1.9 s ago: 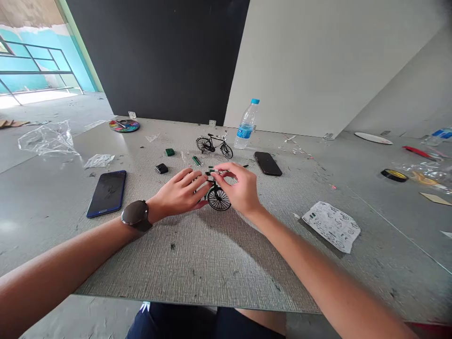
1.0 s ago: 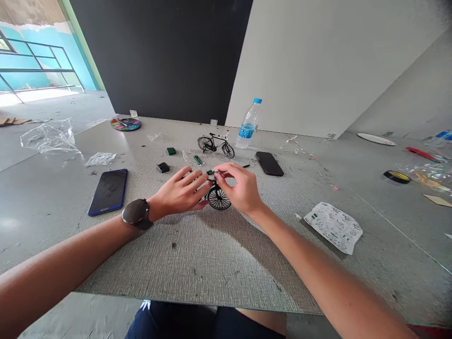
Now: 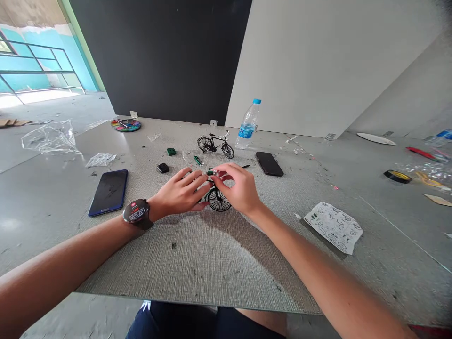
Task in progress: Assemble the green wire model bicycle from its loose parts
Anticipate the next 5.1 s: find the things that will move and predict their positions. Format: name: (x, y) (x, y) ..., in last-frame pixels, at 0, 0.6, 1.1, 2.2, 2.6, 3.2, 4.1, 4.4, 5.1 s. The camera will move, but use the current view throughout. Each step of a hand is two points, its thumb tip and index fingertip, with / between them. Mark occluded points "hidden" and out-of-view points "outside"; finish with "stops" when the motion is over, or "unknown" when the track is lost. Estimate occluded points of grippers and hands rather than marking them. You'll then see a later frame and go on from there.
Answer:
green model bicycle: (208, 188) (207, 188) (207, 188) (206, 178) (209, 176) (207, 171) (178, 152) (180, 156) (182, 159)
left hand: (209, 201)/(210, 186) (207, 200)/(210, 185) (207, 201)/(210, 185) (186, 164)/(191, 162) (196, 172)/(195, 167) (198, 176)/(196, 178) (183, 155)/(179, 151) (186, 158)/(181, 153) (188, 162)/(185, 158)
right hand: (215, 176)/(212, 173) (211, 182)/(209, 171) (211, 179)/(210, 174) (223, 168)/(220, 162) (227, 165)/(223, 159) (246, 155)/(231, 158) (186, 203)/(180, 187) (188, 204)/(183, 187) (201, 193)/(193, 191)

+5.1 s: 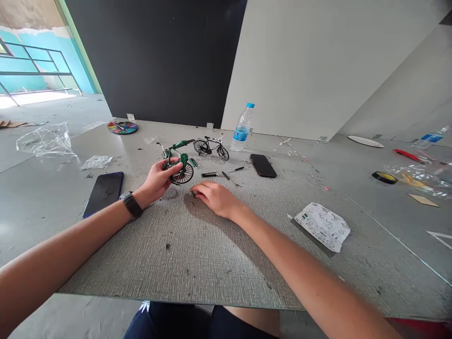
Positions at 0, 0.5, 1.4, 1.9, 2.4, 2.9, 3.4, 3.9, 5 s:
green model bicycle: (177, 161) (179, 164) (183, 164) (185, 169) (186, 169) stops
small silver screwdriver: (194, 194) (196, 192) (212, 181) (211, 184) (212, 186) (212, 187) (210, 187) (209, 187) (208, 191)
left hand: (183, 164)/(180, 160) (185, 166)/(182, 162) (190, 169)/(187, 162) (190, 171)/(187, 167) (191, 173)/(189, 168) (192, 174)/(189, 170) (192, 174)/(189, 170) (193, 173)/(188, 169) (195, 174)/(192, 174)
right hand: (196, 194)/(188, 192) (199, 194)/(197, 197) (204, 181)/(202, 180) (204, 180)/(199, 177) (203, 182)/(199, 181) (202, 183)/(197, 183) (201, 185)/(196, 185) (201, 185)/(196, 184) (204, 189)/(196, 185)

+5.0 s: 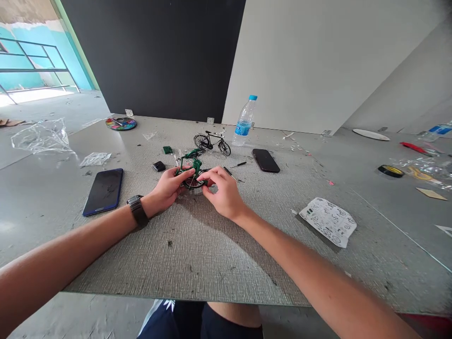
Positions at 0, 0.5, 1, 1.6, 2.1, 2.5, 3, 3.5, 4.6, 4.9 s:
green model bicycle: (189, 168) (186, 165) (179, 157) (166, 145) (164, 145) (170, 151) (178, 160) stops
small silver screwdriver: (210, 187) (220, 170) (221, 172) (205, 176) (182, 174) (201, 182) hidden hidden hidden hidden
left hand: (196, 170)/(193, 170) (192, 169)/(187, 165) (183, 160)/(180, 157) (172, 146)/(167, 145) (169, 145)/(165, 145) (176, 151)/(171, 149) (185, 161)/(180, 160) (187, 163)/(181, 161) stops
right hand: (206, 185)/(198, 181) (224, 175)/(215, 166) (235, 177)/(226, 171) (207, 179)/(201, 176) (176, 177)/(182, 177) (196, 184)/(197, 184) (206, 184)/(201, 185) (204, 187)/(198, 186) stops

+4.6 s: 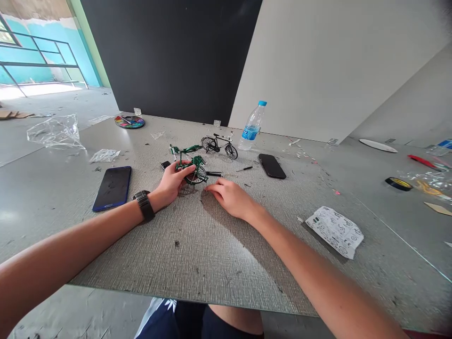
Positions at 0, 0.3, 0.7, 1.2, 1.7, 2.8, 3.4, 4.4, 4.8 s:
left hand: (197, 166)/(191, 163) (196, 166)/(191, 163) (197, 167)/(192, 163) (197, 166)/(191, 164) (197, 167)/(191, 164) (202, 171)/(201, 161) (204, 173)/(201, 163) stops
right hand: (214, 191)/(204, 190) (214, 191)/(204, 190) (215, 191)/(204, 191) (215, 191)/(204, 192) (213, 190)/(205, 191) (214, 184)/(204, 181) stops

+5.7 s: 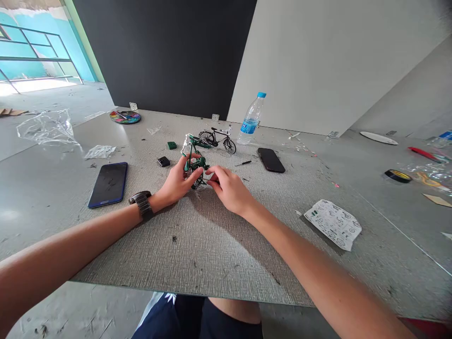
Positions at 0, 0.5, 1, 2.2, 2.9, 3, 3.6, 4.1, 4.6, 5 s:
green model bicycle: (195, 163) (195, 163) (196, 163) (195, 164) (197, 163) (199, 164) (200, 170) stops
left hand: (201, 169)/(200, 159) (202, 170)/(200, 159) (202, 170)/(201, 159) (195, 164)/(192, 164) (193, 163)/(190, 164) (194, 166)/(192, 165) (195, 164)/(194, 168) (200, 170)/(196, 173) stops

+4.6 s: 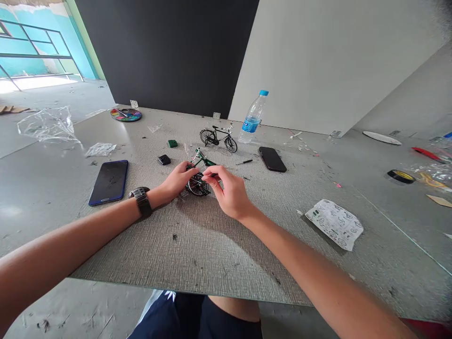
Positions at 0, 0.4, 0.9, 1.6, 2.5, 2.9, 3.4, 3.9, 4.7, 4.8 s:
green model bicycle: (200, 170) (199, 170) (196, 164) (206, 156) (186, 153) (187, 153) stops
small silver screwdriver: (212, 177) (215, 178) hidden hidden (241, 164) (229, 166) stops
left hand: (200, 168)/(197, 170) (198, 168)/(196, 171) (194, 161)/(190, 163) (211, 178)/(208, 192) (199, 163)/(195, 165) (200, 163)/(198, 165) (201, 164)/(198, 167) stops
right hand: (207, 177)/(203, 175) (204, 176)/(203, 179) (199, 185)/(201, 168) (229, 159)/(225, 159) (255, 143)/(238, 153) (232, 165)/(233, 172) (239, 170)/(235, 167) (241, 167)/(237, 168) (242, 172)/(235, 168) (242, 171)/(234, 168)

